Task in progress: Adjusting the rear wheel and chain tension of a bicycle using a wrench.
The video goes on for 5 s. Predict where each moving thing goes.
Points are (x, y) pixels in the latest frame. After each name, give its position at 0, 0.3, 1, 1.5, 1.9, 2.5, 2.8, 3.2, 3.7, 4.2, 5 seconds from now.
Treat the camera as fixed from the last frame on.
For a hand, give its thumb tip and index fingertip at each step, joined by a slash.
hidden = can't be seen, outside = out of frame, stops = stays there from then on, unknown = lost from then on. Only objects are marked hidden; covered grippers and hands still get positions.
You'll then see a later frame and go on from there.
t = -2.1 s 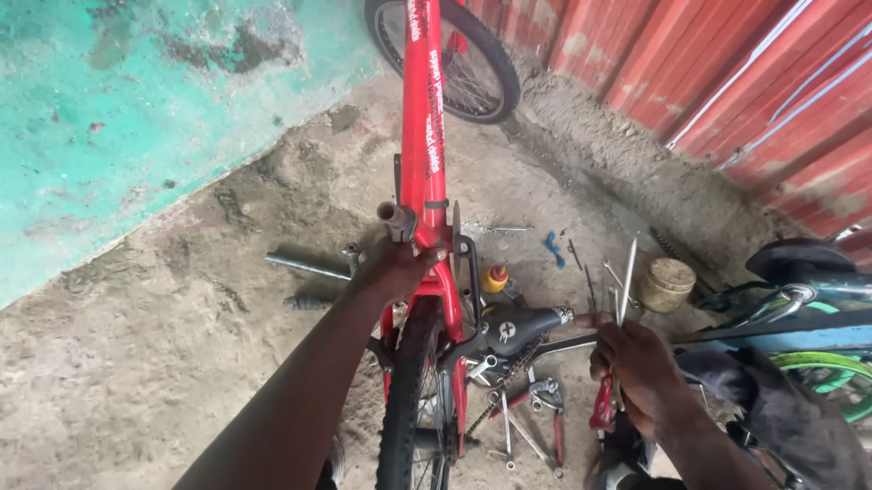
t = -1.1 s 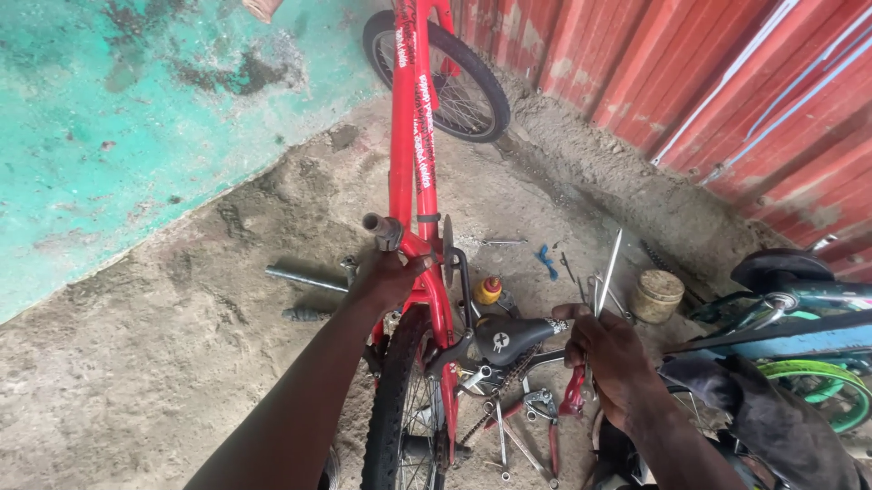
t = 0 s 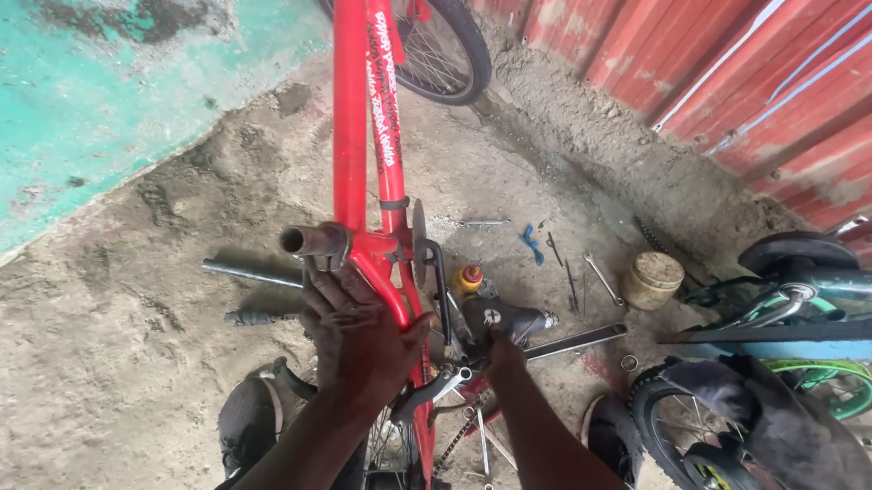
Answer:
red bicycle: (371, 245) (355, 237) (350, 243) stops
red-handled screwdriver: (509, 411) (499, 398) (560, 394) (581, 436) (554, 375) (540, 385) (533, 377) (535, 385) (554, 418) (516, 449) (517, 413)
black bicycle saddle: (501, 320) (501, 320) (522, 348) (565, 379) (560, 335) (522, 306) stops
bicycle chain: (456, 438) (456, 438) (451, 447) (466, 413) (492, 410) (480, 420) (465, 423) (493, 406) (520, 402) (480, 448) hidden
left hand: (439, 314)/(340, 262) (429, 279)/(335, 258) (498, 405)/(500, 410) (493, 429)/(491, 426) (481, 405)/(487, 408) (489, 419)/(499, 421) (520, 412)/(522, 412) (488, 381)/(491, 379) unknown
right hand: (494, 325)/(497, 338) (513, 340)/(509, 350) (537, 348)/(538, 368) (587, 372)/(580, 406) (593, 342)/(579, 348) (535, 370)/(524, 362) (520, 358)/(513, 366) (544, 367)/(533, 356) (550, 390)/(547, 402) (526, 421)/(524, 419) (524, 382)/(519, 377)

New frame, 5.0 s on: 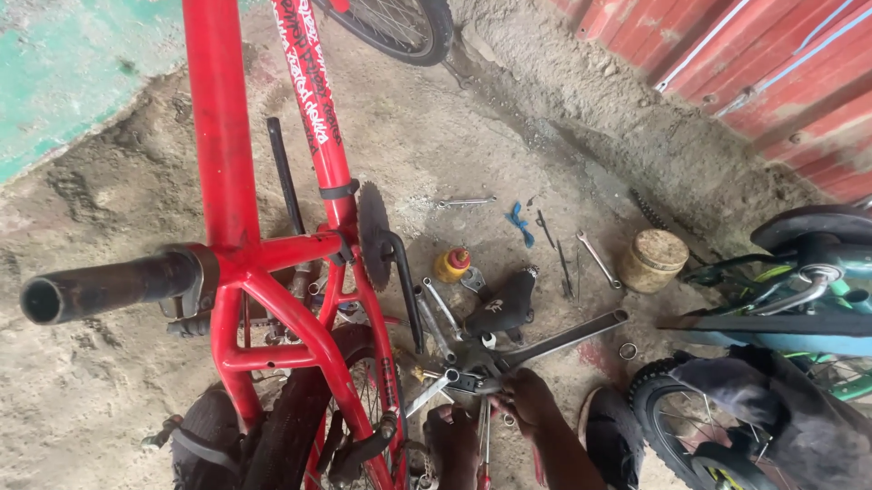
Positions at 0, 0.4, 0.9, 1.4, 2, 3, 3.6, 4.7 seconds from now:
red bicycle: (281, 253) (281, 253) (281, 253) (281, 253) (281, 253) (289, 244) (301, 211) (282, 229)
black bicycle saddle: (504, 305) (504, 305) (504, 305) (503, 309) (536, 340) (539, 326) stops
large adjustable wrench: (548, 346) (551, 368) stops
left hand: (457, 411)/(455, 415) (462, 417)/(458, 403) (441, 415)/(438, 419) (443, 412)/(442, 427) (462, 410)/(457, 418) (292, 424)/(283, 397) (157, 489)/(177, 467) (293, 452)/(322, 450)
right hand: (505, 388)/(501, 383) (547, 403)/(537, 387) (470, 400)/(471, 386) (499, 312)/(494, 323) (542, 363)/(538, 379) (360, 423)/(374, 377) (297, 464)/(316, 389) (240, 405)/(305, 291)

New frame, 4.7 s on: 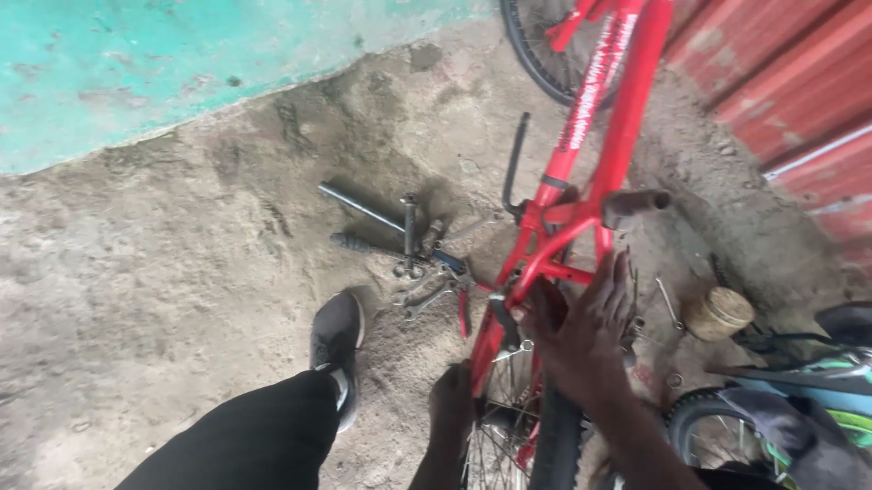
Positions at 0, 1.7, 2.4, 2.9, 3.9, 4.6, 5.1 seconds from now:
red bicycle: (572, 218) (613, 218) (613, 218) (613, 218) (613, 218) (605, 213) (683, 222)
small curved metal brake cable tube: hidden hidden hidden hidden (643, 281) (584, 283) (546, 284)
left hand: (465, 368)/(478, 375) (549, 456)/(555, 454) (540, 342)/(534, 329) (581, 332)/(575, 326) (634, 267)/(638, 258) (535, 233)/(535, 238) (539, 218)/(548, 220)
right hand: (525, 312)/(603, 258) (538, 423)/(533, 418) unknown

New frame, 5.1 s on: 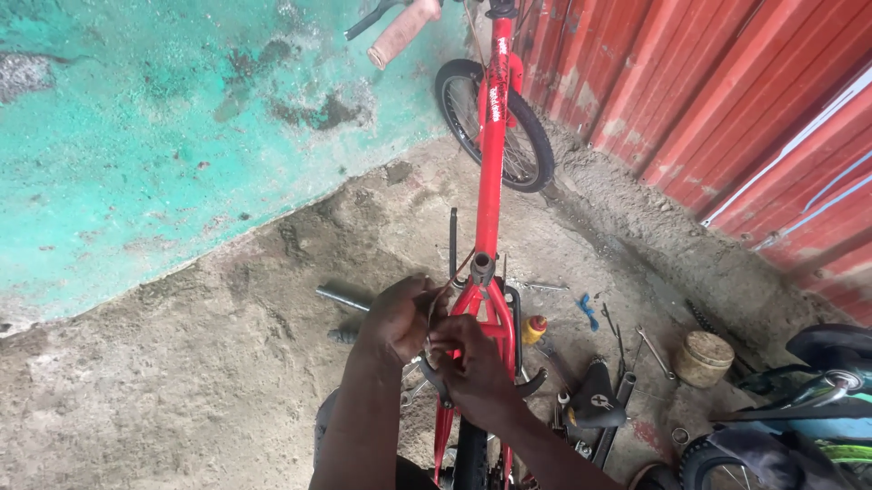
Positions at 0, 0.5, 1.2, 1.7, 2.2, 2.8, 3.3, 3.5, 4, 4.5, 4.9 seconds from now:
small curved metal brake cable tube: (431, 333) (439, 327) (458, 327) (451, 334) (460, 328) (458, 320) (461, 325) (467, 330) (468, 325) (487, 330) hidden
left hand: (422, 281)/(430, 282) (402, 289)/(411, 286) (403, 305)/(399, 333) (414, 311)/(421, 316) (437, 306)/(445, 322) (445, 305)/(456, 294) (454, 302)/(463, 303) (473, 310)/(471, 319) (491, 338)/(484, 309) (483, 333)/(488, 335) (452, 349)/(453, 343)
right hand: (436, 358)/(439, 336) (470, 351)/(449, 340) (480, 347)/(465, 329) (478, 358)/(457, 338) (478, 346)/(465, 331) (476, 338)/(463, 329) (477, 336)/(465, 326) (476, 334)/(468, 324) (496, 319)/(482, 307) (520, 299)/(509, 308) (511, 317)/(492, 322)

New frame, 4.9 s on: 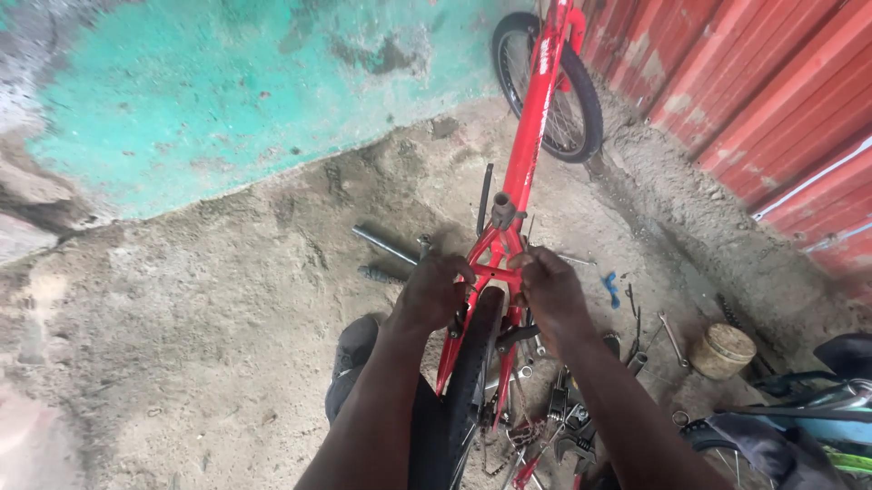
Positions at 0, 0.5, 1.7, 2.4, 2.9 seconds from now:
left hand: (468, 289)/(470, 284) (432, 283)/(427, 266) (443, 300)/(448, 295) (440, 301)/(450, 292) (440, 291)/(451, 278)
right hand: (529, 264)/(509, 266) (491, 298)/(484, 290) (480, 307)/(481, 310) (483, 306)/(481, 303) (492, 306)/(488, 305)

